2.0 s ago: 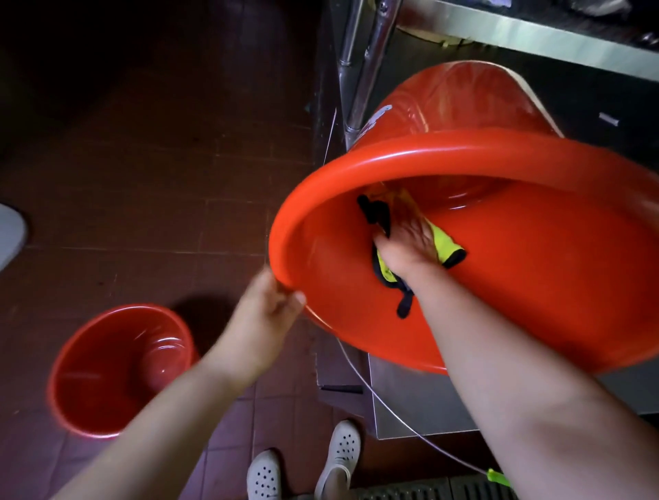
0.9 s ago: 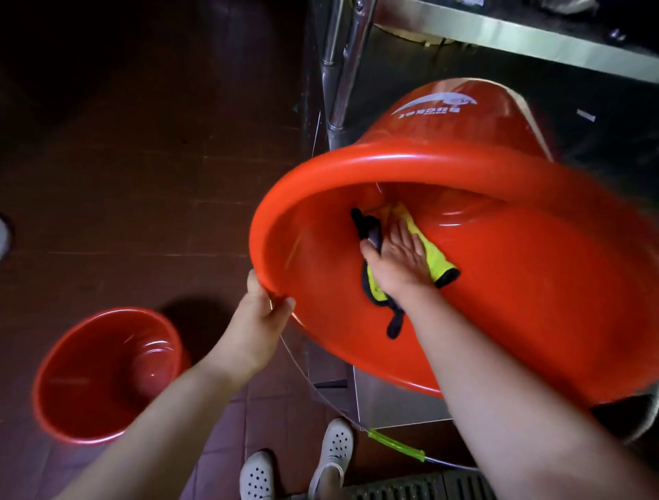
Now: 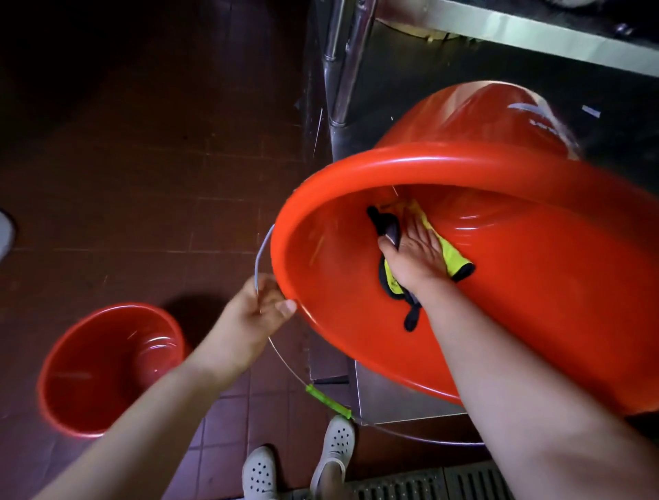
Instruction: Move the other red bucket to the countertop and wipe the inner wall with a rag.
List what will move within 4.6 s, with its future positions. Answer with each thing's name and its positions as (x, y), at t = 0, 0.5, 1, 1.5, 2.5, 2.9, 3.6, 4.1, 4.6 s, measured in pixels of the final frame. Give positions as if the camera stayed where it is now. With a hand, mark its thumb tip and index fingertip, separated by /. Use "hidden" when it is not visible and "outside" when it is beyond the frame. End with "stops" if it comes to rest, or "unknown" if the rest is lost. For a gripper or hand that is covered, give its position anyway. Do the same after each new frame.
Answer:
large red bucket with wire handle: (474, 253) (494, 276) (463, 233) (482, 241) (473, 229) (459, 233) (480, 244) (479, 243) (475, 237)
yellow rag with black trim: (417, 256) (367, 311) (409, 242) (350, 313) (347, 311) (409, 254) (358, 325) (419, 250) (413, 249)
left hand: (300, 300)/(295, 282) (303, 289)/(304, 284) (270, 261)/(263, 236) (294, 274)/(288, 261) (290, 273)/(285, 258) (283, 215)/(270, 186) (298, 294)/(304, 288) (299, 247)/(298, 240) (305, 281)/(305, 256)
right hand: (382, 236)/(407, 210) (331, 301)/(364, 253) (375, 227)/(395, 200) (311, 318)/(336, 259) (308, 304)/(328, 255) (375, 239)/(392, 212) (319, 328)/(343, 272) (386, 237)/(399, 206) (379, 240)/(396, 209)

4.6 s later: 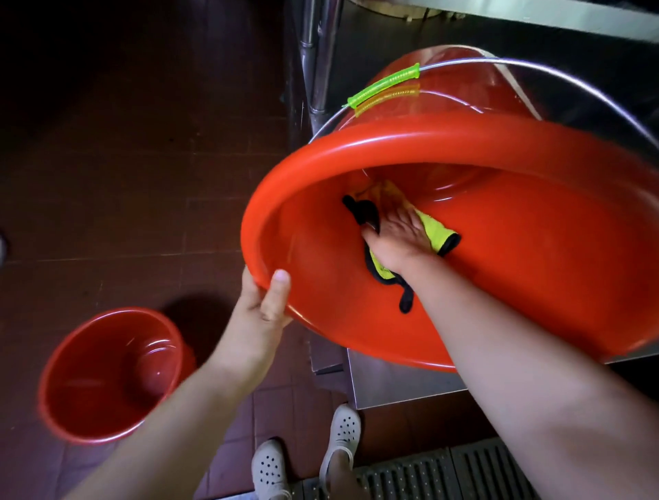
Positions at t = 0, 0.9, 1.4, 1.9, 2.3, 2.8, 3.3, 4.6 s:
large red bucket with wire handle: (453, 211) (436, 213) (450, 226) (467, 228) (517, 166) (530, 80) (499, 61) (491, 72)
yellow rag with black trim: (399, 232) (395, 231) (350, 296) (428, 274) (450, 239) (454, 143) (403, 171) (418, 201)
left hand: (284, 268)/(284, 243) (275, 258)/(262, 231) (278, 274)/(269, 270) (254, 250)/(225, 266) (297, 99)/(275, 31) (314, 80)/outside (288, 86)/(298, 19) (287, 76)/(294, 18)
right hand: (365, 224)/(381, 193) (360, 220)/(381, 193) (320, 295)/(327, 243) (400, 257)/(382, 241) (400, 228)/(374, 222) (418, 134)/(401, 121) (394, 209)/(365, 186) (387, 191)/(376, 183)

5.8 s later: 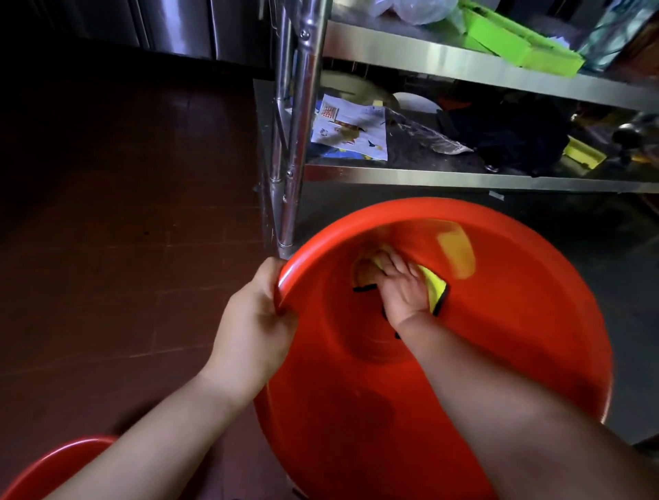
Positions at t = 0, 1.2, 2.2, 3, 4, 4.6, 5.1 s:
large red bucket with wire handle: (427, 345) (417, 355) (415, 345) (403, 347) (381, 350) (420, 366) (426, 348)
yellow rag with black trim: (404, 283) (342, 362) (355, 204) (414, 219) (442, 234) (408, 232) (503, 238)
left hand: (285, 313)/(302, 290) (273, 334)/(277, 311) (307, 286)/(314, 259) (278, 304)/(282, 276) (274, 261)/(274, 252) (341, 277)/(340, 266) (342, 267)/(352, 251)
right hand: (378, 278)/(364, 264) (322, 338)/(324, 332) (382, 243)/(339, 160) (393, 225)/(425, 173) (415, 229)/(467, 188) (386, 249)/(374, 192) (522, 273)/(538, 223)

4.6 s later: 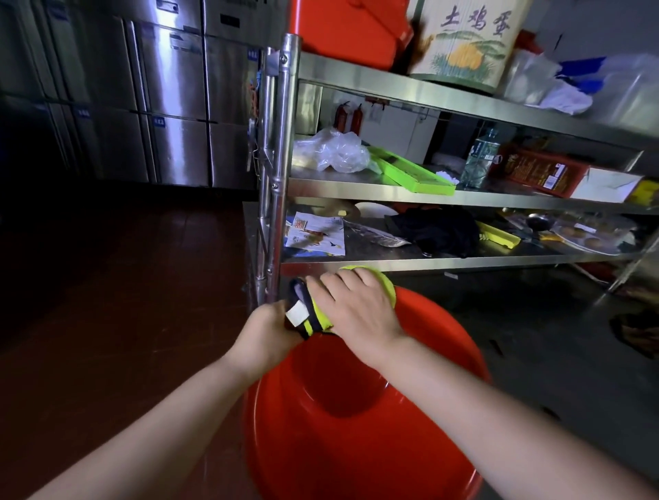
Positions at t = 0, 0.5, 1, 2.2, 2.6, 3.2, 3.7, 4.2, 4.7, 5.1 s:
large red bucket with wire handle: (360, 397) (363, 384) (366, 386) (365, 396) (346, 374) (349, 372) (340, 355) (346, 369) (402, 398) (402, 398)
yellow rag with black trim: (340, 299) (412, 300) (369, 280) (371, 287) (414, 309) (405, 293) (437, 376) (476, 393) (556, 436) outside
left hand: (299, 335)/(298, 327) (299, 328)/(306, 316) (306, 324)/(311, 315) (314, 313)/(312, 311) (280, 328)/(273, 315) (290, 303)/(290, 300) (277, 307)/(272, 308) (288, 350)/(272, 358) (483, 400)/(467, 359) (523, 485)/(512, 464)
right hand: (328, 313)/(313, 275) (431, 323)/(429, 287) (378, 287)/(371, 256) (378, 306)/(385, 267) (408, 300)/(431, 282) (401, 294)/(420, 259) (440, 373)/(470, 345) (479, 383)/(493, 349) (547, 436)/(571, 412) outside/(548, 482)

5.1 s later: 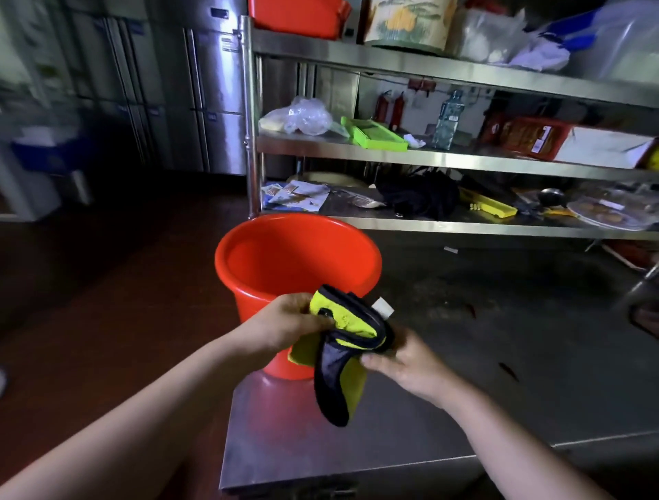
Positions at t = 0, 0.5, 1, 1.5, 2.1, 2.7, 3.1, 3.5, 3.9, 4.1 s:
large red bucket with wire handle: (297, 289) (297, 289) (281, 320) (278, 358) (296, 349) (298, 342) (308, 345) (310, 346) (289, 348) (283, 353)
yellow rag with black trim: (342, 345) (347, 390) (379, 347) (298, 336) (313, 280) (319, 371) (326, 279) (336, 319) (313, 364) (316, 286)
left hand: (332, 326)/(336, 318) (296, 318)/(295, 299) (282, 243)/(278, 233) (281, 250)/(281, 246) (290, 237)/(291, 238) (309, 237)/(308, 238) (312, 234)/(316, 236) (275, 253)/(267, 273) (306, 247)/(289, 254) (301, 247)/(281, 254)
right hand: (355, 361)/(350, 325) (354, 374)/(357, 374) (389, 317)/(401, 340) (269, 386)/(278, 334) (286, 289)/(286, 255) (294, 401)/(286, 361) (295, 282)/(294, 255) (313, 337)/(311, 300) (317, 392)/(295, 345) (313, 294)/(310, 265)

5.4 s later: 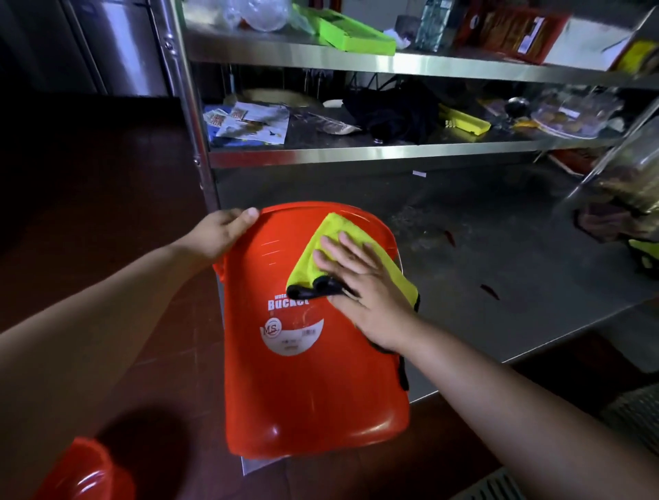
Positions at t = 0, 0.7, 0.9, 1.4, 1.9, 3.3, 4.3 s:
large red bucket with wire handle: (312, 330) (337, 326) (335, 323) (317, 321) (312, 324) (288, 323) (322, 329)
yellow rag with black trim: (345, 268) (351, 250) (352, 246) (388, 396) (330, 246) (319, 269) (353, 249)
left hand: (257, 212)/(261, 230) (294, 205)/(276, 231) (292, 203)/(274, 229) (329, 193)/(294, 217) (283, 191)/(279, 198) (245, 201)/(233, 210) (286, 210)/(293, 220)
right hand: (328, 285)/(315, 247) (334, 257)/(319, 226) (329, 254)/(313, 222) (389, 431)/(344, 392) (316, 256)/(296, 228) (306, 298)/(279, 263) (340, 257)/(316, 226)

